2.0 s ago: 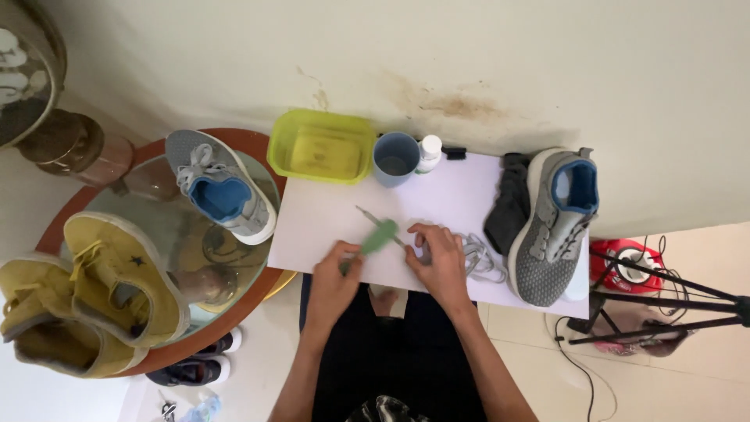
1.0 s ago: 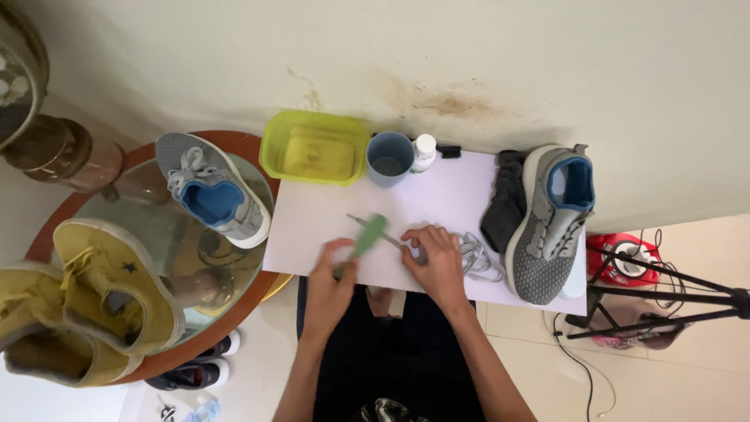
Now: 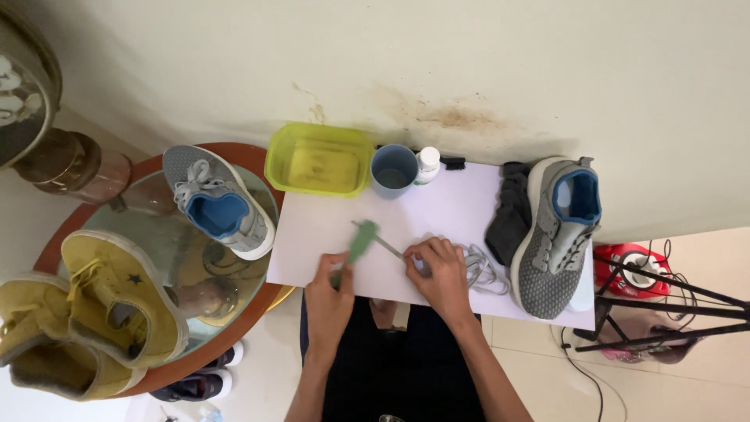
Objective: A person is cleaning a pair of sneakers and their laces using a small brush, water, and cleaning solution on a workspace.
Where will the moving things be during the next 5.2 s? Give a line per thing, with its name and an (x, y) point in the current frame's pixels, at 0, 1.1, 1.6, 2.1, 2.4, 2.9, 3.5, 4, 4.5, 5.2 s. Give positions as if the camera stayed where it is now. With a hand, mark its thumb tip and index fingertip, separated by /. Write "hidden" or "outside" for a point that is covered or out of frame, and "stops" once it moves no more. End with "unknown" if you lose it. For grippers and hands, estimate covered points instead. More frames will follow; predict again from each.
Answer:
green cleaning brush: (357, 247) (348, 241) (360, 250) (373, 262) (347, 241) (369, 254) (371, 240) (374, 241) (387, 244) (357, 232)
loose gray shoelace: (479, 268) (480, 267) (480, 268) (479, 268) (480, 268) (481, 270) (493, 270) stops
left hand: (344, 269)/(350, 260) (337, 262)/(342, 254) (347, 265)/(348, 258) (362, 268)/(365, 265) (334, 256)/(337, 251) (350, 260)/(361, 258) (367, 233)/(353, 236) (373, 235)/(358, 233) (385, 237)/(370, 238) (351, 228)/(338, 231)
right hand: (409, 259)/(406, 257) (409, 258)/(409, 250) (409, 257)/(405, 258) (408, 255)/(406, 256) (409, 256)/(405, 257) (405, 263)/(405, 260) (414, 263)/(426, 243) stops

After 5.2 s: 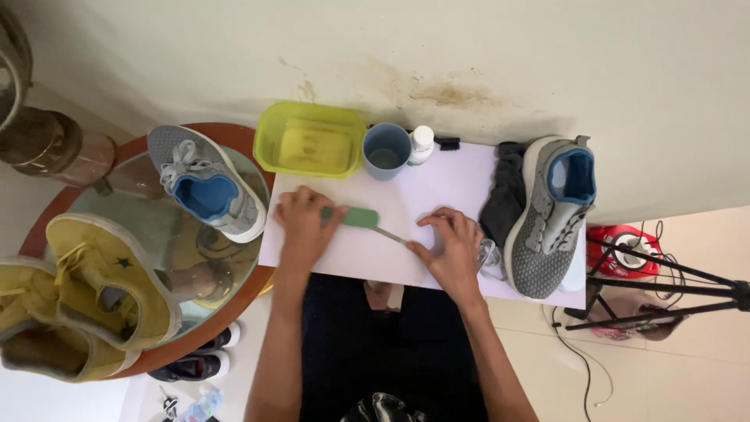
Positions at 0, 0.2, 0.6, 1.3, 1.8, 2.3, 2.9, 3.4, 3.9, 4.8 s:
green cleaning brush: (350, 216) (338, 208) (342, 211) (354, 212) (342, 206) (349, 213) (331, 206) (357, 184) (357, 183) (378, 191)
blue plastic cup: (386, 150) (386, 150) (386, 150) (386, 150) (386, 150) (386, 150) (386, 150) (391, 149) (389, 149) (394, 181)
left hand: (344, 212)/(331, 214) (337, 203)/(324, 208) (337, 205)/(324, 210) (347, 208)/(337, 212) (335, 201)/(322, 208) (340, 209)/(327, 212) (321, 201)/(311, 216) (335, 197)/(337, 194) (336, 201)/(338, 198) (378, 198)/(371, 198)
right hand: (407, 245)/(420, 226) (407, 244)/(421, 225) (408, 243)/(421, 225) (408, 243)/(419, 225) (408, 243)/(421, 225) (411, 241)/(423, 224) (412, 238)/(421, 225) (387, 186)/(419, 160) (370, 179)/(412, 152) (384, 203)/(416, 158)

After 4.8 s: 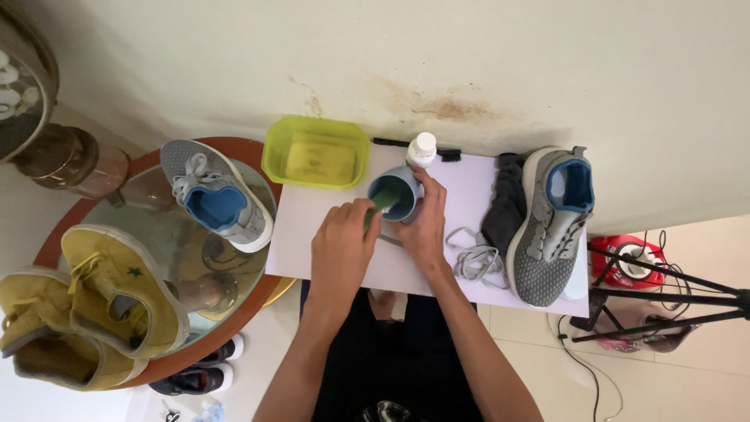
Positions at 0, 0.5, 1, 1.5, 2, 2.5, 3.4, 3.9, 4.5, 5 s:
green cleaning brush: (379, 205) (382, 203) (384, 204) (380, 208) (378, 193) (377, 197) (349, 234) (373, 245) (363, 248) (369, 252)
blue plastic cup: (394, 195) (393, 196) (393, 197) (395, 194) (398, 184) (399, 183) (395, 168) stops
left hand: (378, 212)/(372, 211) (385, 210)/(377, 209) (385, 212)/(377, 213) (372, 210)/(370, 210) (355, 204)/(364, 202) (352, 207)/(366, 206) (328, 246)/(339, 238) (358, 263)/(367, 246) (353, 274)/(354, 249) (359, 275)/(362, 249)
right hand: (384, 216)/(415, 172) (385, 218)/(414, 175) (384, 217)/(413, 176) (384, 217)/(416, 174) (382, 208)/(419, 171) (381, 207)/(420, 171) (393, 200)/(420, 182) (409, 243)/(409, 234) (409, 253)/(412, 232) (408, 256)/(411, 230)

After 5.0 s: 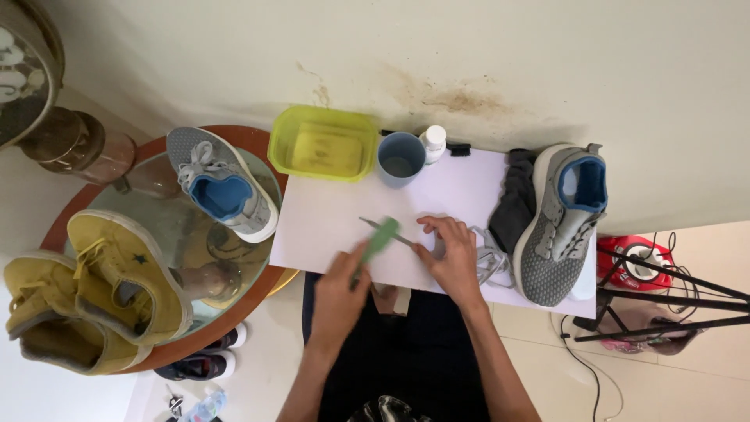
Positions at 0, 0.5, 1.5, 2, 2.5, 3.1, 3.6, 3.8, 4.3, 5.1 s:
green cleaning brush: (375, 244) (388, 249) (384, 250) (359, 236) (362, 238) (364, 241) (383, 255) (355, 246) (364, 246) (382, 250)
left hand: (365, 267)/(368, 240) (379, 269)/(384, 243) (373, 269)/(380, 243) (352, 257)/(352, 232) (359, 258)/(356, 233) (356, 263)/(356, 240) (374, 274)/(377, 249) (346, 267)/(346, 245) (355, 268)/(358, 247) (375, 271)/(379, 248)
right hand: (414, 249)/(418, 223) (415, 247)/(419, 222) (414, 245)/(416, 235) (414, 245)/(416, 244) (416, 245)/(420, 244) (415, 245)/(417, 239) (409, 253)/(408, 254) stops

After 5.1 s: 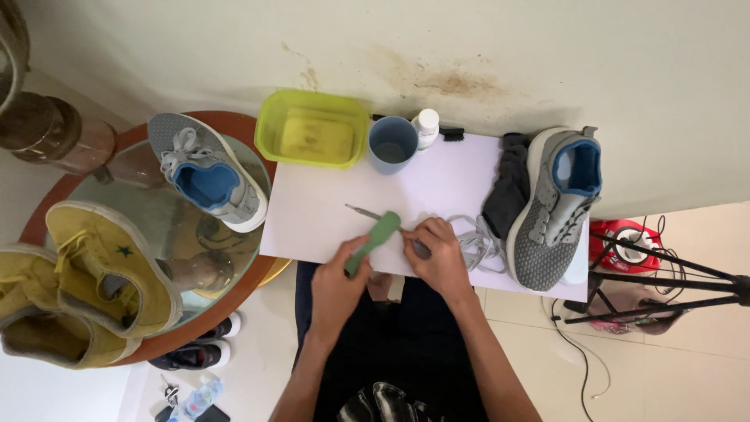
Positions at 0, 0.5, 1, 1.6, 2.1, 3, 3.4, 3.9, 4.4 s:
green cleaning brush: (375, 238) (362, 230) (376, 235) (367, 231) (364, 231) (341, 224) (346, 227) (341, 225) (334, 221)
left hand: (368, 260)/(371, 237) (352, 251)/(357, 231) (363, 253)/(365, 242) (354, 252)/(357, 247) (352, 252)/(354, 251) (331, 247)/(335, 241) (336, 249)/(342, 246) (330, 248)/(337, 244) (326, 246)/(334, 243)
right hand: (406, 237)/(402, 237) (407, 230)/(404, 229) (405, 231)/(415, 201) stops

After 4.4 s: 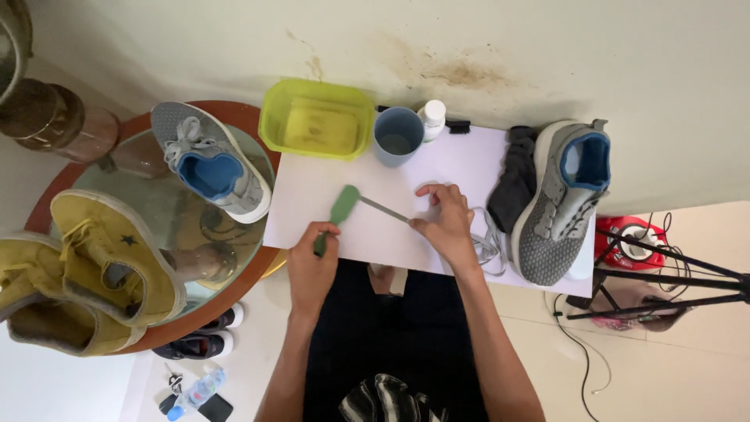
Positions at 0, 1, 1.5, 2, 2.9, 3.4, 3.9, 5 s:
green cleaning brush: (337, 213) (368, 223) (354, 217) (371, 221) (388, 232) (375, 224) (342, 213) (387, 228)
left hand: (329, 238)/(338, 235) (354, 244)/(364, 244) (344, 243)/(356, 238) (358, 241)/(367, 238) (374, 253)/(385, 254) (363, 245)/(374, 244) (334, 237)/(343, 233) (372, 248)/(384, 249)

